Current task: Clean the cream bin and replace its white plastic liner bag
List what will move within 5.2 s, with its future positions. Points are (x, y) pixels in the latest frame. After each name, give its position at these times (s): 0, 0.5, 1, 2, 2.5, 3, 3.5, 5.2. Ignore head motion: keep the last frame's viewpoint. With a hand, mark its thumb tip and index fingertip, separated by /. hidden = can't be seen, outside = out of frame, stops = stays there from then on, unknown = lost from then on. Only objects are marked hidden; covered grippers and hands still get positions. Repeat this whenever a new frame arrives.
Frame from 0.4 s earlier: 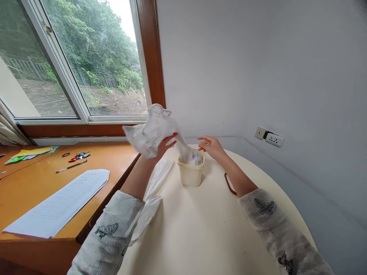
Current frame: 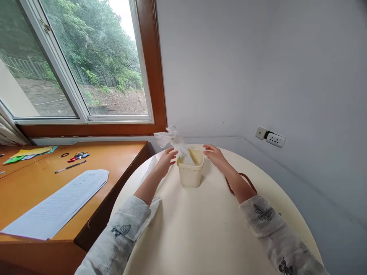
white plastic liner bag with crumpled paper: (175, 143) (175, 143) (175, 143) (187, 157) (200, 151) (197, 156) (212, 160) (214, 174)
cream plastic bin: (190, 170) (201, 176) (207, 181) (206, 185) stops
left hand: (178, 150)/(177, 148) (193, 171)/(195, 165) (177, 188)/(175, 167) (182, 149)/(190, 149) (185, 141)/(190, 140) unknown
right hand: (203, 152)/(202, 147) (208, 158)/(207, 153) (215, 163)/(211, 158) (192, 161)/(191, 154) (208, 148)/(205, 146) (218, 148)/(212, 147) (251, 168)/(241, 168) (229, 156)/(227, 158)

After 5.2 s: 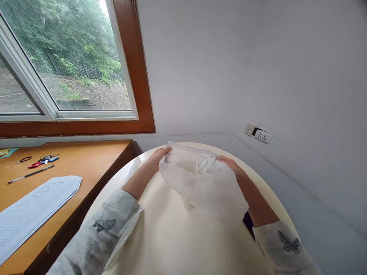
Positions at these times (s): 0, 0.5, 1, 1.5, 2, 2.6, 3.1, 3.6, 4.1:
white plastic liner bag with crumpled paper: (201, 180) (195, 184) (196, 189) (197, 198) (192, 197) (191, 204) (189, 217) (189, 211) (190, 215)
cream plastic bin: (195, 185) (195, 185) (195, 185) (195, 185) (195, 185) (189, 193) (189, 204) stops
right hand: (217, 158)/(215, 160) (214, 173)/(215, 172) (217, 176)/(221, 172) (214, 200)/(218, 199) (215, 220)/(212, 220) (203, 168)/(210, 179) (202, 171)/(214, 178) (196, 162)/(206, 167) (222, 184)/(224, 192)

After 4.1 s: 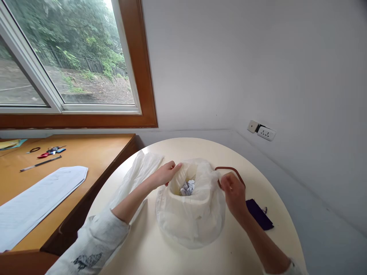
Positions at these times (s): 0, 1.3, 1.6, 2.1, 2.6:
white plastic liner bag with crumpled paper: (191, 204) (189, 211) (189, 214) (201, 217) (180, 196)
left hand: (182, 163)/(174, 172) (169, 162)/(160, 169) (190, 179)/(187, 182) (201, 201)/(207, 205) (210, 198)/(211, 194)
right hand: (222, 176)/(224, 184) (218, 216)/(228, 231) (231, 186)/(237, 202) (201, 161)/(203, 168) (198, 157)/(201, 164)

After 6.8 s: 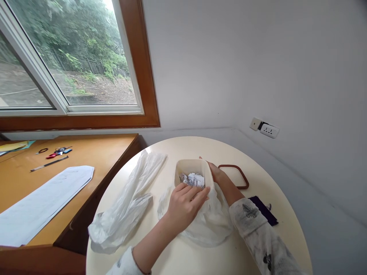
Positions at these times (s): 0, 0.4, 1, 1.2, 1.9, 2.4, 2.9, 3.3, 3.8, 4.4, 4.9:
white plastic liner bag with crumpled paper: (205, 214) (210, 211) (198, 209) stops
cream plastic bin: (190, 177) (193, 176) (196, 178) (193, 185) stops
brown bin rim ring: (234, 176) (234, 176) (234, 178) (234, 169) (190, 161) (187, 166) (189, 170) (189, 169) (191, 168) stops
left hand: (205, 196)/(210, 189) (206, 196)/(211, 189) (201, 193)/(204, 178) (186, 178)/(187, 169) (178, 176)/(176, 149) (183, 191)/(185, 161) (184, 196)/(187, 166) (181, 192)/(183, 165) (182, 189)/(182, 163) (184, 187)/(183, 162) (186, 188)/(186, 164)

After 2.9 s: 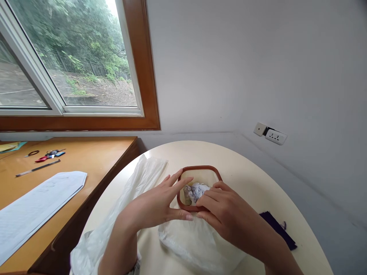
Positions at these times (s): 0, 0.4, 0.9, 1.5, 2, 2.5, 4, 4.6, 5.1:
white plastic liner bag with crumpled paper: (196, 237) (196, 237) (196, 237) (196, 237) (196, 237) (196, 237) (196, 237) (225, 240) (208, 230)
cream plastic bin: (197, 200) (197, 200) (197, 200) (197, 200) (197, 200) (197, 200) (197, 200) (203, 201) (196, 191)
brown bin rim ring: (200, 188) (199, 188) (202, 187) (203, 186) (204, 186) (203, 187) (203, 188) (206, 189) (196, 181)
folded purple cloth: (279, 230) (279, 230) (279, 230) (279, 230) (279, 230) (279, 230) (279, 230) (269, 230) (271, 231)
left hand: (191, 219)/(192, 178) (187, 213)/(188, 176) (188, 209)/(187, 173) (191, 206)/(188, 173) (193, 207)/(191, 175) (192, 208)/(190, 176) (192, 209)/(195, 184) (207, 215)/(206, 218) (199, 202)/(196, 204)
right hand: (201, 210)/(204, 218) (200, 209)/(205, 217) (214, 180)/(207, 167) (217, 175)/(208, 164) (219, 174)/(209, 165) (216, 174)/(207, 165) (220, 175)/(211, 166) (268, 226)/(261, 212) (265, 243)/(264, 221)

